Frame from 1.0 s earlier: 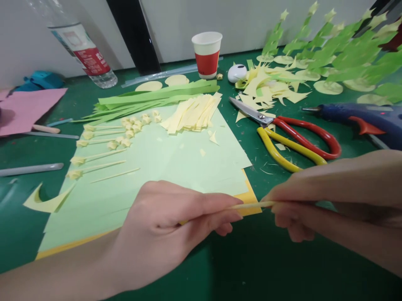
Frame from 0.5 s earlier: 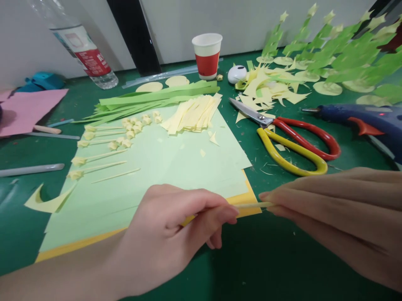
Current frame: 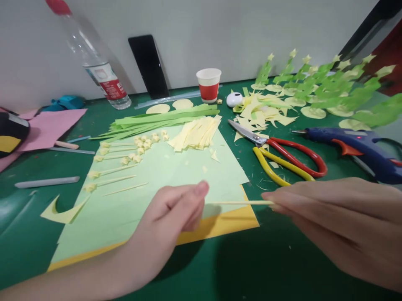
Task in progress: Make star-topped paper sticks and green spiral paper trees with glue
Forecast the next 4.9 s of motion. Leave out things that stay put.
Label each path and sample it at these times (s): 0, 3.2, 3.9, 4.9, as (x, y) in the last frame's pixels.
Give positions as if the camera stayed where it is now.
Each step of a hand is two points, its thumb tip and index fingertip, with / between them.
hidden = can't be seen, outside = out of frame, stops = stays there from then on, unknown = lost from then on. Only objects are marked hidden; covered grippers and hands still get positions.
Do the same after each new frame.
thin rolled yellow paper stick: (245, 202) (245, 191) (247, 233) (244, 221)
left hand: (207, 185)/(180, 226) (205, 175)/(206, 203) (235, 240)/(239, 242) (231, 226)/(232, 232)
right hand: (286, 207)/(270, 210) (290, 203)/(262, 206) unknown

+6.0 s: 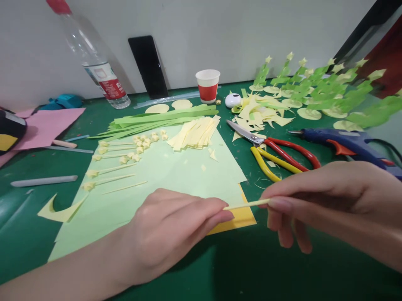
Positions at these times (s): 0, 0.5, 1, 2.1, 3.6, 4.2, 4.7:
thin rolled yellow paper stick: (242, 206) (245, 197) (242, 225) (219, 216) (217, 221) (216, 216) (216, 215)
left hand: (229, 212)/(223, 212) (214, 179)/(225, 205) (246, 225)/(253, 263) (233, 218)/(241, 236) (234, 219)/(245, 227) (227, 209)/(230, 221) (235, 218)/(237, 231)
right hand: (263, 205)/(266, 230) (268, 188)/(265, 207) (263, 215)/(247, 235) (239, 204)/(247, 225) (238, 230)/(243, 231) (241, 217)/(241, 226) (238, 217)/(241, 223)

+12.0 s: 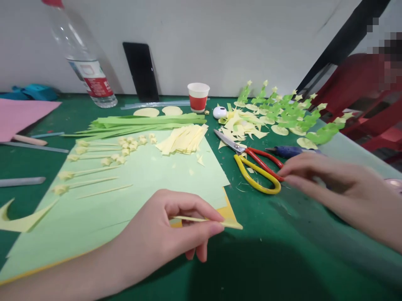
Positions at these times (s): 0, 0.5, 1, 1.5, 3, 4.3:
thin rolled yellow paper stick: (204, 220) (196, 223) (212, 257) (212, 260) (194, 244) (200, 209)
left hand: (221, 232)/(222, 243) (202, 233)/(213, 242) (198, 254)/(212, 266) (212, 264)/(216, 274) (216, 258)/(206, 285) (207, 209)/(208, 231)
right hand: (277, 179)/(276, 182) (215, 245)/(217, 247) (218, 268)/(212, 271) (216, 280)/(212, 281) (212, 276)/(225, 282) unknown

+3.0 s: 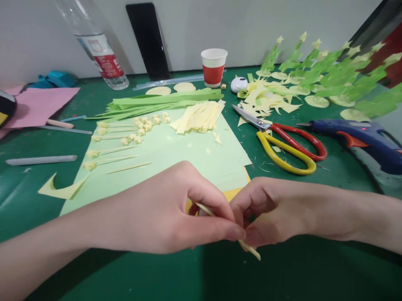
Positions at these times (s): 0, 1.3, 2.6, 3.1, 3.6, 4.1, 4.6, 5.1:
thin rolled yellow paper stick: (217, 217) (224, 182) (222, 178) (221, 177) (228, 186) (246, 207) (249, 216) (250, 226)
left hand: (244, 233)/(232, 257) (233, 182)/(234, 205) (234, 176)/(237, 194) (233, 175)/(236, 193) (237, 186)/(242, 200) (239, 205)/(246, 211) (238, 209)/(231, 229) (240, 215)/(232, 235)

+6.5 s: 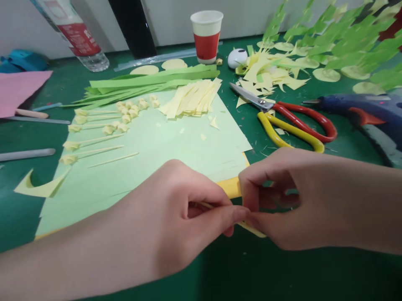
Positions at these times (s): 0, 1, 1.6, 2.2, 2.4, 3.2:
thin rolled yellow paper stick: (234, 220) (223, 181) (199, 175) (209, 180) (213, 175) (212, 174)
left hand: (237, 212)/(214, 250) (236, 171)/(225, 202) (240, 169)/(225, 204) (233, 179)/(218, 209) (233, 172)/(222, 199) (224, 171)/(227, 185)
right hand: (236, 222)/(264, 226) (250, 150)/(259, 166) (224, 201)/(258, 173) (254, 203)/(284, 181) (269, 195)/(316, 177) (266, 102)/(300, 129)

